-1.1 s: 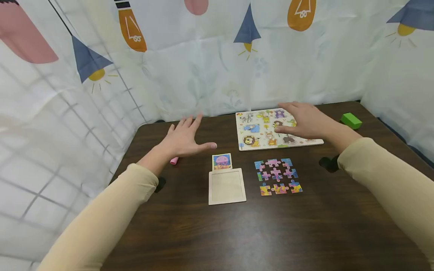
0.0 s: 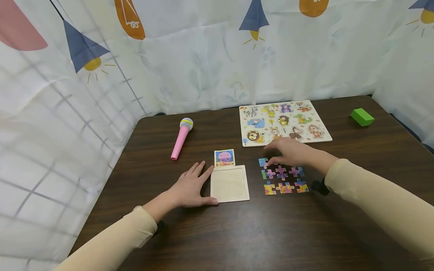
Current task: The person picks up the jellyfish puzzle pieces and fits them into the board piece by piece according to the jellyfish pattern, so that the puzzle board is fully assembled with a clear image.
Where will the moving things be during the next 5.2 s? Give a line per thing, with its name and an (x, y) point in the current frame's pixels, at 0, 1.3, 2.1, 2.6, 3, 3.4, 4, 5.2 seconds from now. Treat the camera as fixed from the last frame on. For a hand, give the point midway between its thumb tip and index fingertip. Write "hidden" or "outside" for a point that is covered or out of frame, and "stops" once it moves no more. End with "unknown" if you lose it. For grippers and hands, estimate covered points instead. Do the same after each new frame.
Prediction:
blue corner puzzle piece with pink patch: (263, 162) (252, 159) (224, 175) (219, 176) stops
right hand: (261, 158) (246, 158) (220, 177) (217, 177) (218, 179) (217, 179) (233, 167) (274, 158)

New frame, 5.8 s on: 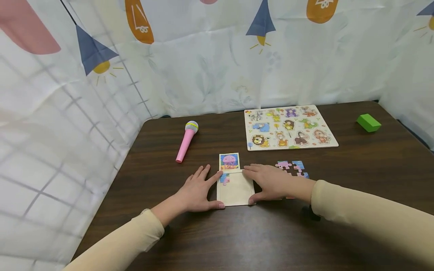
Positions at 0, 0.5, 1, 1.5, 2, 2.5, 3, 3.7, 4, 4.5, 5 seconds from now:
pink jellyfish head edge puzzle piece: (283, 165) (283, 165) (283, 165) (283, 165) (283, 165) (283, 165) (282, 165) (267, 159) (257, 161) (244, 169) (233, 177)
right hand: (239, 188) (239, 189) (239, 190) (239, 188) (279, 161) (278, 166) (278, 167) (265, 159) (255, 160) (240, 170) (230, 179)

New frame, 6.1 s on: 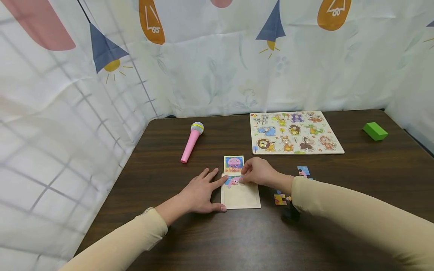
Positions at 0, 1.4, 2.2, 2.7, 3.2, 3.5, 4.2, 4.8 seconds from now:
blue corner puzzle piece: (304, 171) (304, 171) (304, 171) (304, 171) (304, 171) (303, 170) (305, 166) (282, 164)
right hand: (236, 180) (231, 182) (241, 179) (267, 168) (301, 168) (299, 171) (300, 167) (278, 162)

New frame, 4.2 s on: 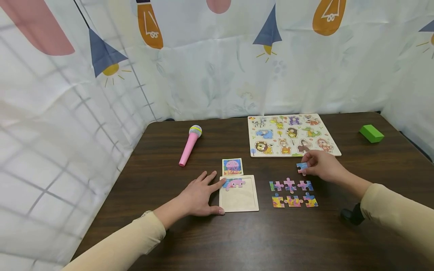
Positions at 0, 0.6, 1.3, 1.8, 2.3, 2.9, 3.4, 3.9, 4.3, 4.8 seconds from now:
blue corner puzzle piece: (302, 168) (279, 167) (249, 181) stops
right hand: (297, 169) (276, 164) (245, 180) (242, 182) (242, 183) (242, 182) (241, 184) (240, 184) (241, 183) (267, 174)

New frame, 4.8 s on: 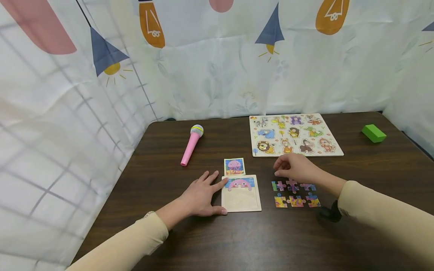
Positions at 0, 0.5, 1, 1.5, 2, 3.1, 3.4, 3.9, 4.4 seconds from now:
green and pink edge puzzle piece: (279, 186) (278, 185) (276, 185) (267, 180) (244, 187) (229, 192) stops
right hand: (269, 174) (273, 186) (273, 186) (263, 178) (240, 186) (226, 192) (226, 192) (228, 191) (252, 176)

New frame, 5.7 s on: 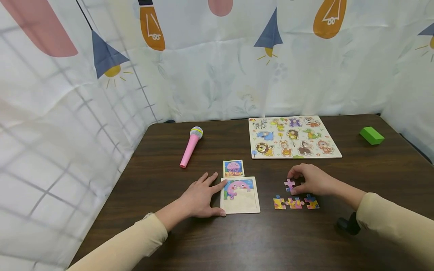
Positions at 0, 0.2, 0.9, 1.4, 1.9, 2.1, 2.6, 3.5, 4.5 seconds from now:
pink and purple cross-shaped puzzle piece: (290, 185) (288, 182) (277, 176) (246, 190) (238, 193) stops
right hand: (284, 188) (282, 186) (272, 177) (241, 189) (235, 194) stops

